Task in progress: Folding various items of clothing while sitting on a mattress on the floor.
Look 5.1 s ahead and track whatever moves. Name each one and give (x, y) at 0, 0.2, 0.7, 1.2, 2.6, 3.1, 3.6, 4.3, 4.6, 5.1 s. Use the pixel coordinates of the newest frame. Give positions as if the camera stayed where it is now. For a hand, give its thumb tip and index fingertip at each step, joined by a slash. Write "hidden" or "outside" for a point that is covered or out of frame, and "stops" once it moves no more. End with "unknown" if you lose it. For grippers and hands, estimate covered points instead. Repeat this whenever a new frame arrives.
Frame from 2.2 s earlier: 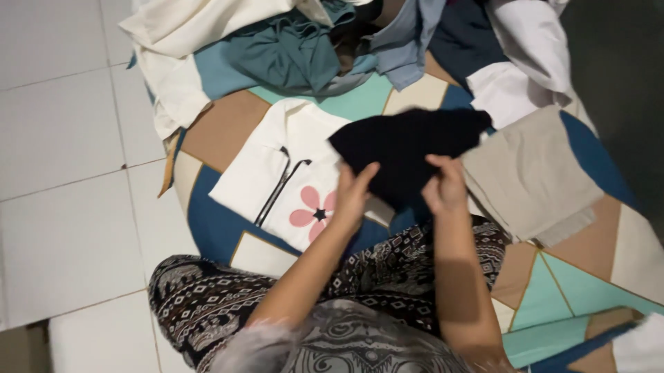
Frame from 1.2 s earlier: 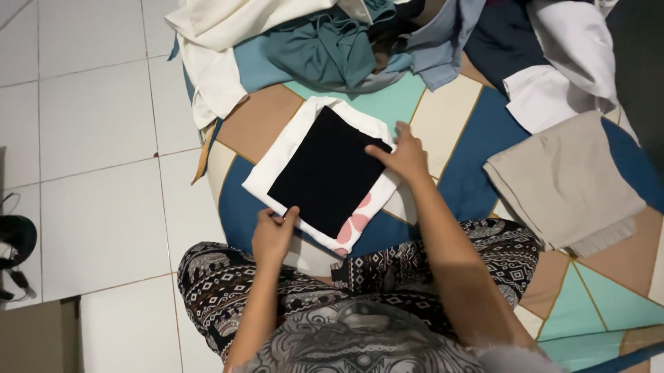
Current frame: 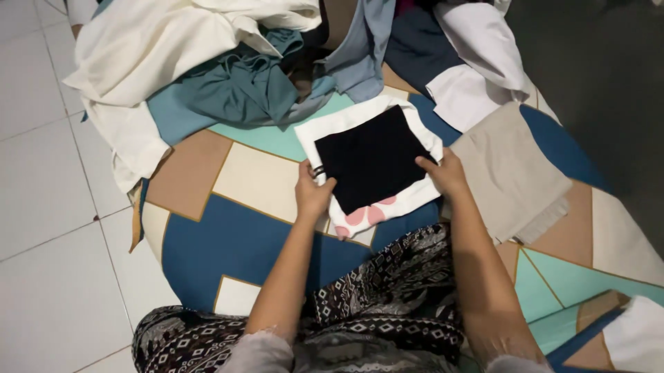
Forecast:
folded black garment: (372, 157) (371, 158) (374, 157) (377, 150) (358, 190) (379, 154) (461, 105) (486, 90) (504, 77) (508, 72)
folded white top with pink flower: (369, 166) (368, 165) (371, 162) (374, 156) (353, 185) (379, 160) (451, 113) (483, 94) (503, 82) (506, 79)
folded beige trousers: (510, 174) (510, 174) (495, 168) (527, 197) (558, 198) stops
pale lavender-white garment: (479, 62) (479, 62) (479, 62) (479, 62) outside outside stops
dark navy garment: (418, 50) (418, 50) (418, 50) (418, 50) outside outside stops
left hand: (335, 180)/(315, 162) (332, 183)/(310, 165) (334, 182)/(316, 179) (332, 177)/(320, 167) (313, 219)/(302, 203) (331, 192)/(321, 182) (431, 110)/(429, 81) (447, 139)/(407, 115) (451, 148)/(423, 109) (467, 148)/(448, 91)
right hand: (418, 158)/(429, 149) (416, 157)/(425, 146) (513, 166)/(556, 158) (551, 205)/(574, 197) outside (410, 142)/(426, 133) (447, 144)/(444, 131) (517, 95)/(540, 90) (465, 92)/(491, 68) (471, 104)/(499, 85)

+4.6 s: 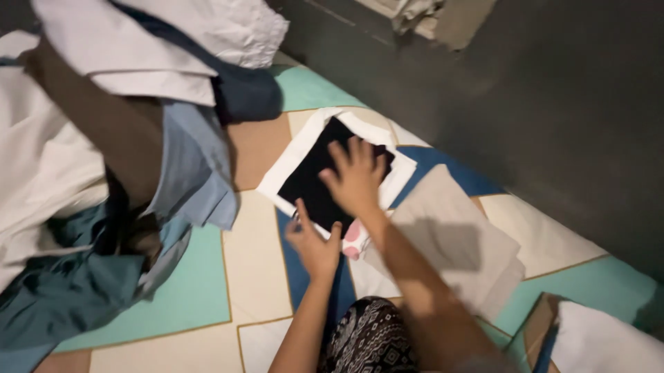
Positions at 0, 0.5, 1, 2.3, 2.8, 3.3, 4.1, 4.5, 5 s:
cream long-sleeved collared shirt: (41, 171) (41, 171) (41, 171) (87, 304) (188, 323) (172, 302) (157, 320) outside (118, 309)
left hand: (340, 229)/(296, 203) (352, 225)/(306, 183) (359, 236)/(310, 188) (272, 294)/(262, 293) (208, 351)/(201, 337) (113, 341)/(123, 337) outside/(16, 365) outside outside
right hand: (324, 173)/(335, 144) (338, 177)/(352, 151) (350, 163)/(357, 134) (279, 241)/(264, 246) (283, 224)/(276, 210) (246, 221)/(262, 196) (255, 177)/(257, 178) (274, 195)/(289, 184) (195, 59)/(206, 52)

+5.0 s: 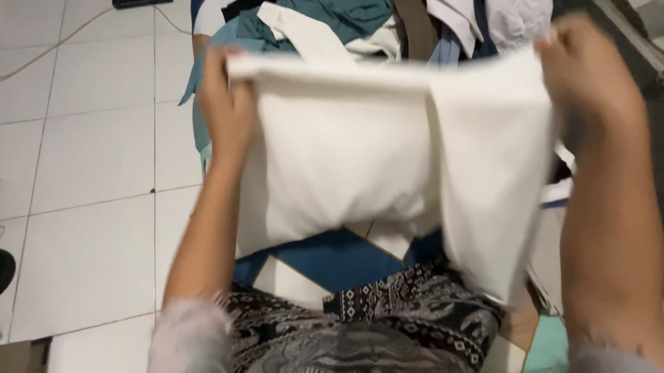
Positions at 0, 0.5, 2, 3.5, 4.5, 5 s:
cream long-sleeved collared shirt: (384, 150) (366, 38) (338, 207) (338, 208) (328, 212) (329, 217)
left hand: (237, 73)/(237, 56) (231, 52)/(219, 40) (271, 262)/(275, 251) (289, 162)/(291, 158) (279, 253)/(278, 240) (251, 174)/(247, 167)

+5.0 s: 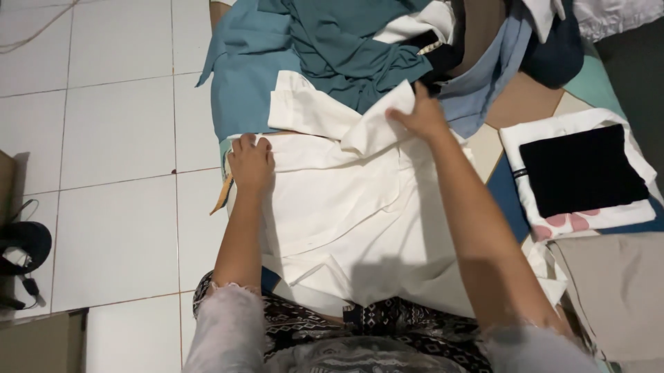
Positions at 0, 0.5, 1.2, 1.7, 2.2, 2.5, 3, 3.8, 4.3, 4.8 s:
cream long-sleeved collared shirt: (353, 207) (354, 193) (354, 199) (355, 201) (353, 214) (346, 209) (350, 203) (352, 211) (357, 219) (354, 218)
left hand: (270, 155)/(266, 146) (236, 118)/(234, 118) (324, 283)/(326, 262) (305, 293)/(307, 283) (387, 245)/(388, 217) (419, 215)/(437, 205) (423, 230)/(441, 232) (338, 190)/(330, 163) (299, 166)/(284, 134) (247, 158)/(244, 147)
right hand: (394, 109)/(420, 78) (420, 78)/(427, 65) (464, 181)/(484, 176) (481, 200)/(495, 196) (477, 210)/(477, 207) (471, 222)/(475, 218) (478, 182)/(482, 182) (451, 224)/(444, 212) (438, 173)/(433, 164) (436, 133)/(445, 122)

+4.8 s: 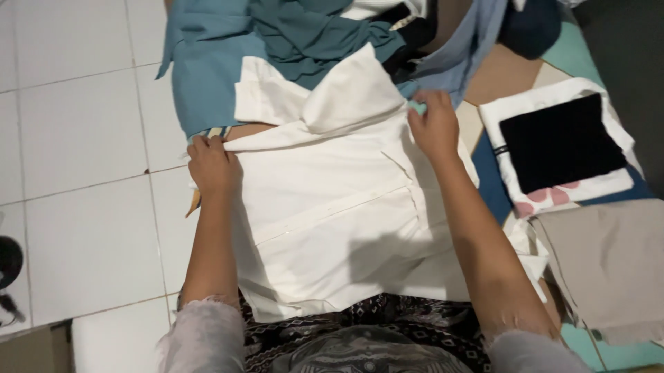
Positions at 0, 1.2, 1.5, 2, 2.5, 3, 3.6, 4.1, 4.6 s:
cream long-sleeved collared shirt: (337, 202) (333, 198) (328, 194) (334, 198) (330, 202) (325, 200) (324, 199) (326, 191) (318, 175)
left hand: (224, 151)/(220, 141) (292, 311)/(294, 292) (284, 288)/(286, 278) (277, 219)/(257, 216) (254, 206)/(247, 211) (298, 308)/(299, 283) (270, 290)/(273, 281) (251, 240)/(253, 229) (231, 237)/(201, 231)
right hand: (410, 111)/(418, 99) (471, 224)/(498, 210) (478, 233)/(490, 232) (432, 182)/(427, 178) (426, 166)/(425, 161) (464, 214)/(483, 197) (529, 264)/(535, 273) (509, 175)/(511, 180) (446, 187)/(466, 169)

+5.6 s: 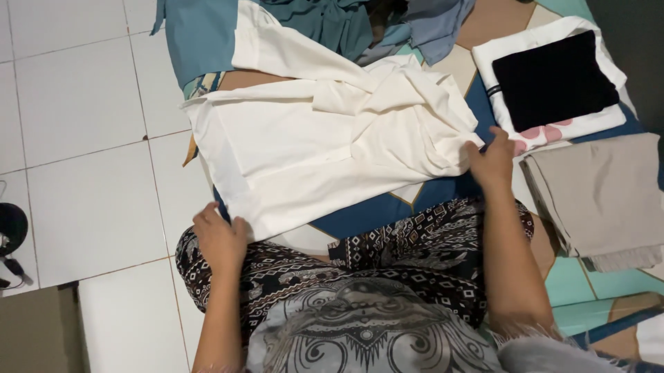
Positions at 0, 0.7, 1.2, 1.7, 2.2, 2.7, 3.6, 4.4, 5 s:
cream long-sleeved collared shirt: (327, 143) (332, 147) (330, 150) (335, 156) (330, 153) (339, 155) (327, 166) (327, 168) (333, 169)
left hand: (238, 219)/(218, 207) (256, 190)/(248, 188) (349, 147)/(340, 124) (361, 85)/(361, 76) (413, 114)/(439, 84) outside (259, 83)/(249, 81) outside outside
right hand: (462, 147)/(480, 138) (437, 132)/(443, 122) (401, 172)/(408, 152) (379, 188)/(402, 155) (414, 160)/(416, 138) (395, 175)/(400, 143) (394, 170)/(406, 145) (393, 174)/(406, 138) (380, 171)/(376, 145)

